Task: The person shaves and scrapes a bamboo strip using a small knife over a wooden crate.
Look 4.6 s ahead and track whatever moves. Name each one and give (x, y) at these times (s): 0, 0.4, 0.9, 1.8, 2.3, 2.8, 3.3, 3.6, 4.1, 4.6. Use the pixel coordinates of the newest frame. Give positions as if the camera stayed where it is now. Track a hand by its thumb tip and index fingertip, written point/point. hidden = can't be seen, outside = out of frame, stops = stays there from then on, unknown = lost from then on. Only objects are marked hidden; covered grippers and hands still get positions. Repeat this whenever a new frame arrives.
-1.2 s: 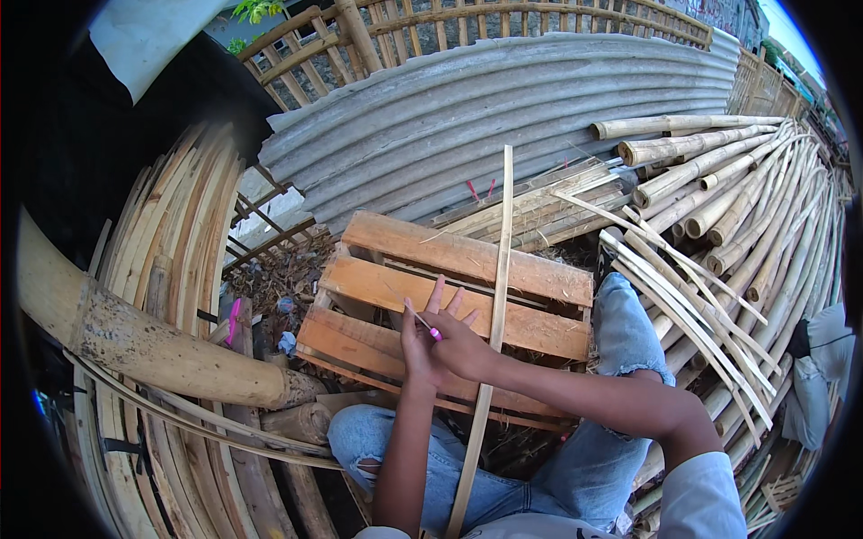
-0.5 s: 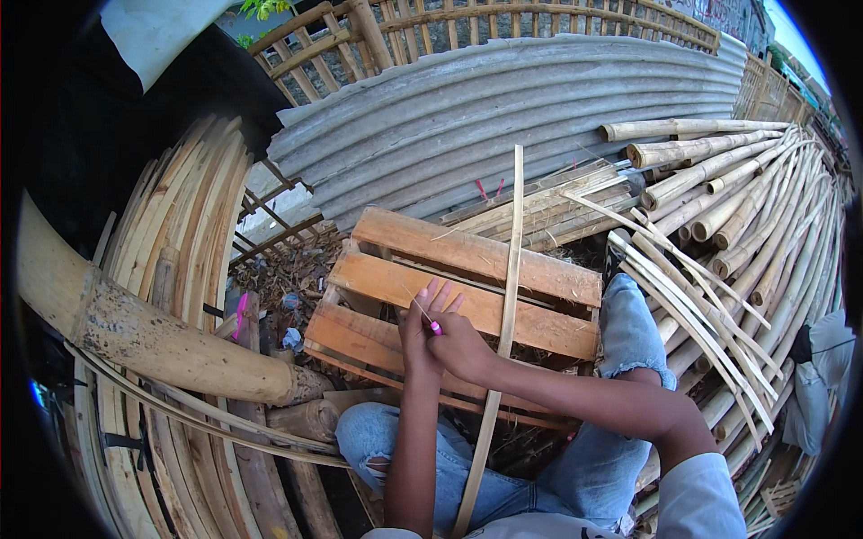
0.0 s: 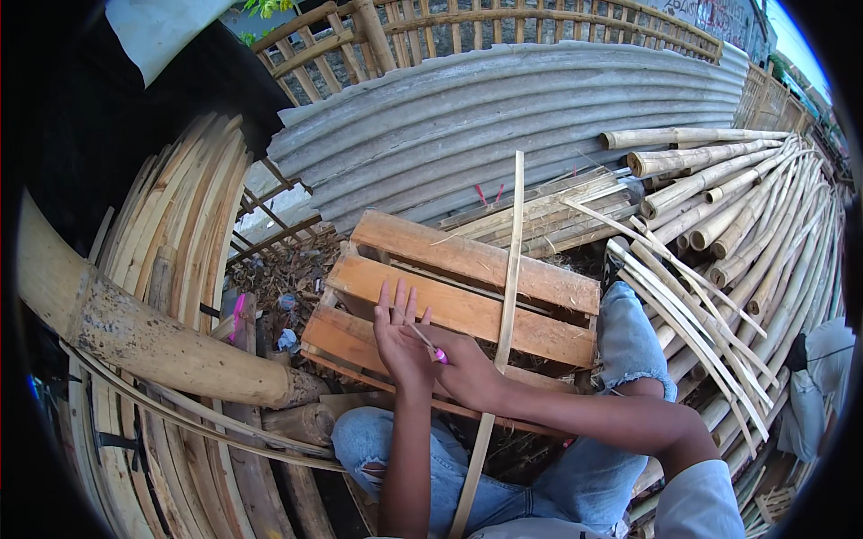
small knife with pink handle: (436, 350) (452, 329) (442, 320) (450, 342) (460, 331) (472, 298) (529, 298) (539, 326) (537, 325) (542, 320)
long flat bamboo strip: (506, 341) (506, 341) (506, 341) (506, 341) (506, 341) (506, 341) (506, 341) (506, 341) (520, 346) (521, 351)
left hand: (373, 309)/(388, 282) (426, 311)/(466, 292) (437, 314)/(448, 293) (390, 307)/(408, 288) (446, 307)/(479, 291) (382, 310)/(408, 319) (501, 376)/(480, 365) (502, 374)/(492, 354) (506, 362)/(492, 353) (518, 364)/(501, 345)
right hand: (436, 362)/(411, 332) (449, 341)/(431, 331) (451, 331)/(429, 299) (455, 360)/(428, 334) (461, 342)/(445, 326) (466, 309)/(474, 311) (538, 312)/(550, 310) (521, 340)/(532, 347) (513, 344)/(530, 335) (519, 337)/(535, 331)

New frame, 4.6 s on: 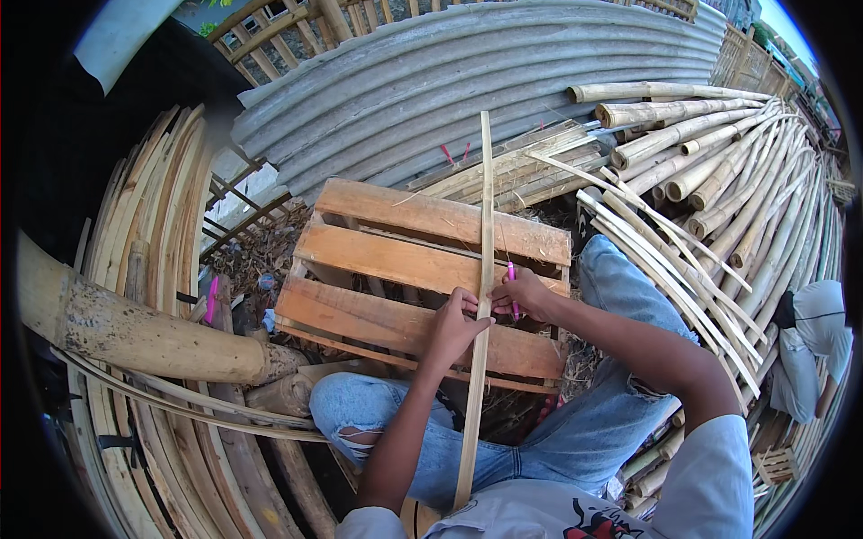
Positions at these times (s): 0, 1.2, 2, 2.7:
small knife with pink handle: (511, 274) (474, 263) (574, 147) (516, 189)
long flat bamboo strip: (485, 305) (476, 250) (423, 236) (439, 234)
left hand: (490, 320)/(472, 302) (474, 275)/(467, 283) (454, 278)/(446, 287) (448, 262)/(455, 281)
right hand: (489, 293)/(504, 285) (479, 279)/(493, 277) (568, 157)/(579, 169) (514, 200)/(528, 209)

